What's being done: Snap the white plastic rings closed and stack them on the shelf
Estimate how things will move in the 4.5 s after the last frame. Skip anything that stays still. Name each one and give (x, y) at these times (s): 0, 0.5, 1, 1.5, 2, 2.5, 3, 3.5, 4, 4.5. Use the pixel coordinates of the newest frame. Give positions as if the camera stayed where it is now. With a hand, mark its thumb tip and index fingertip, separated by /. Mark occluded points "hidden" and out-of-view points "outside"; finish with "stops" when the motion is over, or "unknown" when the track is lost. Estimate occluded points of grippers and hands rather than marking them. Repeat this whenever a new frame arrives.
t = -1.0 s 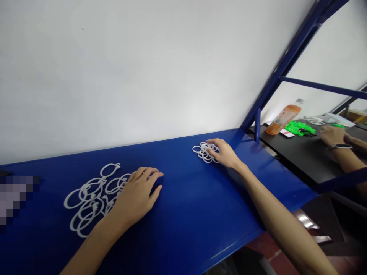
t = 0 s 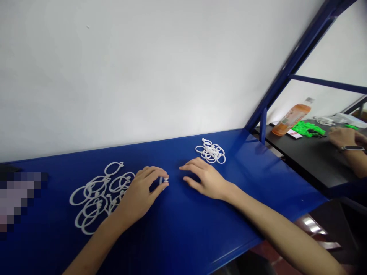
white plastic snap ring: (161, 181) (176, 184) (179, 199) (209, 131) (208, 142) (209, 146) hidden hidden hidden hidden
white plastic snap ring: hidden hidden hidden hidden hidden hidden hidden (135, 173) (172, 180) (179, 178)
white plastic snap ring: hidden hidden hidden hidden hidden hidden hidden hidden (175, 186) (182, 181)
left hand: (166, 180)/(167, 179) (173, 183)/(167, 184) (172, 187)/(173, 194) (169, 182)/(171, 180) (169, 182)/(170, 181) (169, 183)/(170, 183) (130, 164)/(133, 161) (140, 168)/(142, 168) (165, 175)/(164, 177) (177, 182)/(174, 182)
right hand: (184, 180)/(179, 171) (181, 183)/(176, 182) (179, 198)/(175, 200) (208, 130)/(207, 133) (207, 141)/(204, 143) (210, 146)/(203, 148) (189, 178)/(185, 177) (189, 176)/(185, 175) (175, 196)/(175, 182) (183, 176)/(184, 177)

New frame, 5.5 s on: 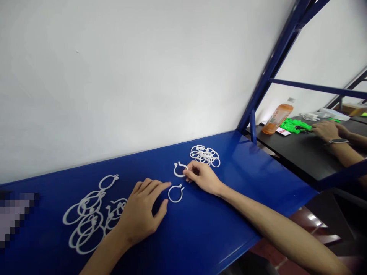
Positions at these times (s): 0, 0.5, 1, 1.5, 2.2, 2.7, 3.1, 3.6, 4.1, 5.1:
white plastic snap ring: (181, 170) (175, 195) (177, 193) (175, 195) (197, 156) (197, 155) hidden hidden hidden hidden
white plastic snap ring: (175, 194) (175, 194) (175, 194) (175, 194) (175, 194) (175, 194) (169, 192) (177, 197) (181, 211) (182, 189)
left hand: (165, 196)/(171, 184) (168, 192)/(167, 194) (176, 197)/(171, 193) (169, 193)/(170, 194) (178, 199)/(178, 186) (176, 199)/(178, 186) (176, 198)/(171, 182) (174, 191)/(172, 186) (177, 207)/(167, 206) (174, 197)/(173, 201)
right hand: (182, 171)/(187, 174) (178, 193)/(174, 194) (179, 187)/(177, 187) (176, 201)/(175, 195) (194, 159)/(195, 160) (194, 158)/(195, 158) (176, 192)/(179, 192) (177, 196)/(178, 196) (180, 203)/(175, 209) (179, 196)/(174, 187)

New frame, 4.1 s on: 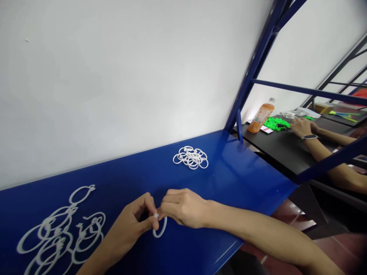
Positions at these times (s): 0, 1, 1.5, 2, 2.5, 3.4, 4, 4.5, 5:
white plastic snap ring: (159, 225) (161, 199) (167, 174) (188, 160) hidden hidden hidden hidden hidden
white plastic snap ring: (80, 195) (80, 195) (80, 195) (84, 196) (116, 184) (164, 206) (167, 212) (160, 197) (164, 203)
left hand: (161, 216)/(151, 216) (159, 205)/(158, 209) (143, 195)/(141, 186) (95, 192)/(95, 190) (120, 187)/(121, 173) (155, 205)/(154, 204) (151, 204)/(157, 210) (159, 204)/(158, 207) (166, 212)/(168, 211)
right hand: (165, 211)/(160, 219) (163, 204)/(158, 195) (179, 174)/(176, 174) (188, 161)/(187, 160) (181, 169)/(178, 166) (162, 202)/(163, 200) (163, 207)/(167, 209) (164, 193)/(165, 196) (167, 196)/(167, 195)

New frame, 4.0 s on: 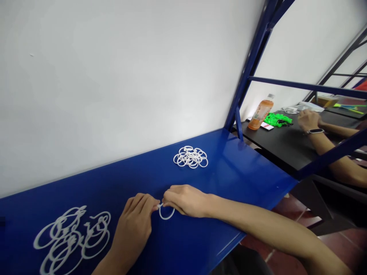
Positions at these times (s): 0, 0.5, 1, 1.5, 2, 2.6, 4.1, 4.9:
white plastic snap ring: (167, 210) (160, 196) (164, 202) (154, 203) (164, 194) (190, 159) hidden hidden
white plastic snap ring: hidden hidden hidden hidden hidden hidden (145, 205) (166, 187)
white plastic snap ring: hidden hidden hidden hidden hidden hidden (130, 212) (137, 204)
white plastic snap ring: hidden hidden hidden hidden hidden hidden (129, 230) (137, 221)
left hand: (152, 203)/(158, 209) (160, 203)/(159, 206) (166, 210)/(169, 209) (163, 208)/(164, 205) (163, 210)/(169, 205) (113, 190)/(113, 187) (145, 200)/(147, 200) (148, 205)/(148, 190)
right hand: (164, 205)/(167, 208) (164, 192)/(165, 195) (167, 195)/(167, 194) (166, 203)/(163, 202) (174, 189)/(170, 186) (190, 158)/(190, 160) (152, 214)/(152, 201) (169, 182)/(171, 182)

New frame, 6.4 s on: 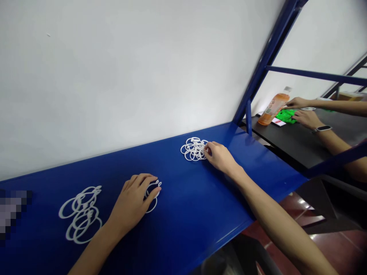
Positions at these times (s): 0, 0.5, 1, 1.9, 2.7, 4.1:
white plastic snap ring: (152, 190) (152, 190) (159, 192) (173, 202) (170, 192) (202, 147)
white plastic snap ring: (149, 203) (149, 203) (149, 203) (149, 203) (149, 203) (153, 195)
left hand: (158, 186)/(158, 180) (153, 186)/(156, 179) (158, 182)/(156, 185) (163, 190)/(163, 202) (166, 191)/(163, 185) (150, 186)/(155, 183)
right hand: (205, 151)/(206, 151) (206, 152)/(205, 150) (177, 180)/(178, 173) (177, 197)/(170, 202) (172, 187)/(169, 181) (198, 143)/(197, 143)

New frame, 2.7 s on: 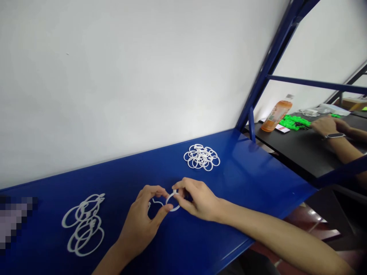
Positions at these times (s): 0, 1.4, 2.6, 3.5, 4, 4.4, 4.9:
white plastic snap ring: (173, 202) (205, 155) hidden hidden hidden hidden hidden
white plastic snap ring: (155, 209) (155, 205) (171, 194) (206, 155) (207, 152) hidden hidden
white plastic snap ring: hidden hidden hidden hidden hidden (101, 199) (146, 194)
left hand: (170, 201)/(166, 195) (153, 195)/(158, 191) (171, 197)/(169, 205) (96, 194)/(106, 190) (96, 192)/(103, 189) (104, 190)/(107, 189) (150, 189)/(148, 188)
right hand: (176, 197)/(173, 190) (201, 150)/(200, 150) (176, 190)/(175, 190) (202, 151)/(202, 152) (204, 149)/(203, 151) (195, 159)/(194, 160) (173, 194)/(170, 189)

